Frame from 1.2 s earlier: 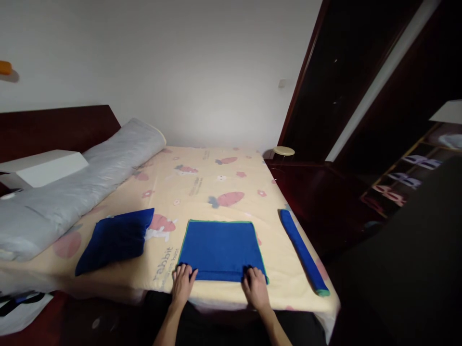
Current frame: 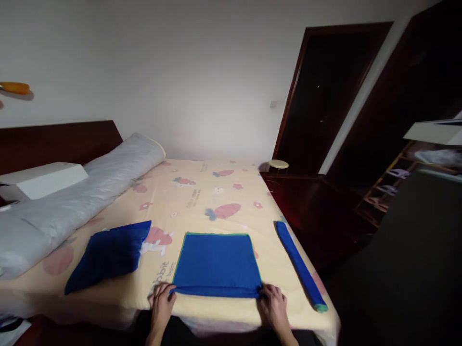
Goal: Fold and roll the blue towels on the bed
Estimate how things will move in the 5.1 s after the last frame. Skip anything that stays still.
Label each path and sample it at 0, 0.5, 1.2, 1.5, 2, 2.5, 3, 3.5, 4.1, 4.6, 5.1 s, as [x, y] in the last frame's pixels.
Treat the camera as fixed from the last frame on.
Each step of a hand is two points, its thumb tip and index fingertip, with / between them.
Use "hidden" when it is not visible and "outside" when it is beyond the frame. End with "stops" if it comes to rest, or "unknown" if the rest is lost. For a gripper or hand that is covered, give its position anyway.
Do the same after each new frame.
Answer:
right hand: [264, 298]/[258, 294] [263, 283]/[260, 281] [241, 282]/[236, 276] [229, 282]/[223, 280] [234, 279]/[232, 273] [238, 281]/[239, 269] [226, 282]/[224, 270] [223, 283]/[218, 274] [223, 277]/[217, 268] [238, 268]/[239, 257] [240, 265]/[240, 256]

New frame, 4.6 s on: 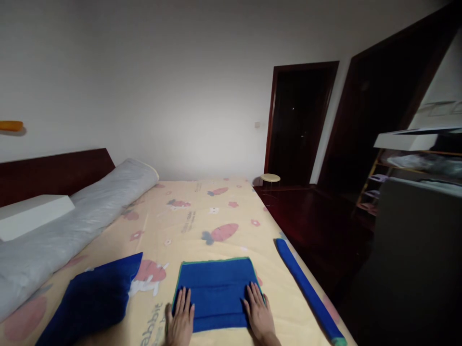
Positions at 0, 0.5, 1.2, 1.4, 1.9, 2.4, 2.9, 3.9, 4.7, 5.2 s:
left hand: [192, 309]/[194, 291] [190, 307]/[191, 291] [194, 338]/[198, 315] [180, 339]/[185, 314] [175, 332]/[185, 321] unknown
right hand: [241, 301]/[242, 288] [243, 298]/[243, 286] [248, 337]/[243, 314] [260, 336]/[252, 315] [262, 319]/[255, 316] [258, 302]/[252, 294] [236, 310]/[228, 297] [226, 296]/[222, 288] [216, 293]/[213, 281] [224, 289]/[220, 278]

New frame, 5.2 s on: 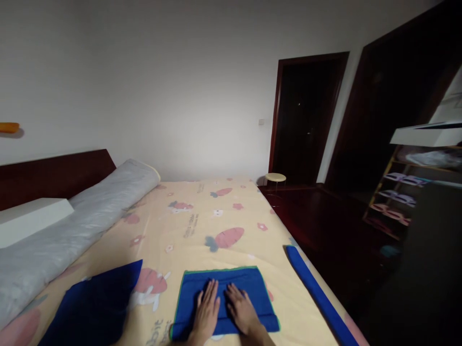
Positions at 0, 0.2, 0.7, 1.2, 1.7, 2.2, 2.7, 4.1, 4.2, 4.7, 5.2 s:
blue towel with green trim: [222, 301] [225, 299] [224, 299] [223, 301] [223, 300] [225, 311] [226, 322] stops
left hand: [215, 300]/[218, 285] [221, 297]/[224, 287] [211, 308]/[214, 290] [202, 341]/[210, 319] [177, 336]/[191, 323] unknown
right hand: [231, 304]/[226, 290] [225, 310]/[218, 292] [232, 312]/[226, 296] [260, 340]/[247, 322] [268, 325]/[261, 315] unknown

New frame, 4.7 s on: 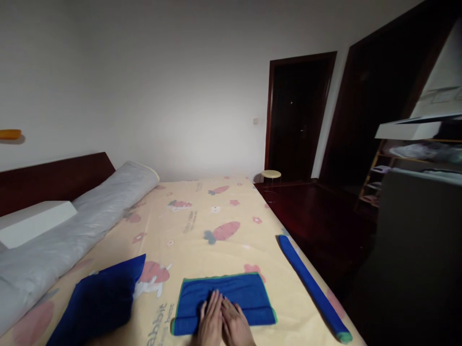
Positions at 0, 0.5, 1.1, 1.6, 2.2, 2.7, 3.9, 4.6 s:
blue towel with green trim: [223, 302] [224, 302] [222, 299] [223, 303] [222, 298] [221, 294] stops
left hand: [214, 313]/[219, 296] [207, 307]/[209, 290] [195, 297]/[197, 282] [199, 341]/[203, 319] [177, 327]/[187, 316] [197, 313]/[205, 300] [200, 304]/[201, 291] [190, 298]/[191, 285]
right hand: [224, 317]/[219, 302] [243, 303]/[243, 290] [246, 293]/[245, 282] [257, 337]/[246, 317] [266, 317]/[257, 310] [246, 307]/[239, 295] unknown

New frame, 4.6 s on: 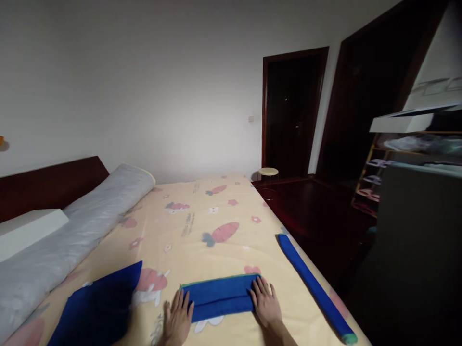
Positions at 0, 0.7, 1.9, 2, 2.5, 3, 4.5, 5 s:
blue towel with green trim: [220, 297] [220, 298] [221, 314] [221, 316] [224, 317] [223, 315] [219, 303] [221, 307]
right hand: [249, 292]/[250, 282] [253, 297]/[253, 282] [264, 316]/[258, 311] [261, 318]/[253, 310] [241, 326]/[235, 307] [243, 331]/[234, 310] [250, 302]/[244, 289] [224, 323]/[215, 297]

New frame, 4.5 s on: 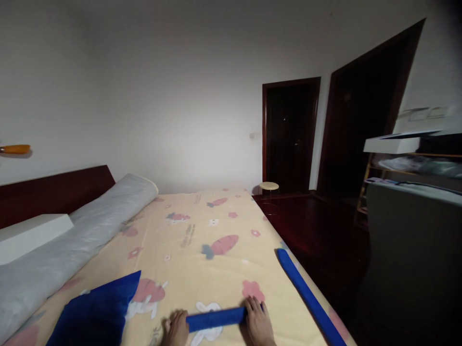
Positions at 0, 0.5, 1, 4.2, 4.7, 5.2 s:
blue towel with green trim: [217, 318] [218, 322] [219, 319] [257, 303] [287, 252] [283, 228]
left hand: [179, 326]/[186, 313] [212, 331]/[216, 308] [188, 336]/[191, 309] outside outside outside
right hand: [248, 318]/[242, 304] [221, 339]/[213, 310] [251, 327]/[245, 300] [254, 253]/[254, 240] [287, 227]/[283, 221] [287, 199]/[285, 194]

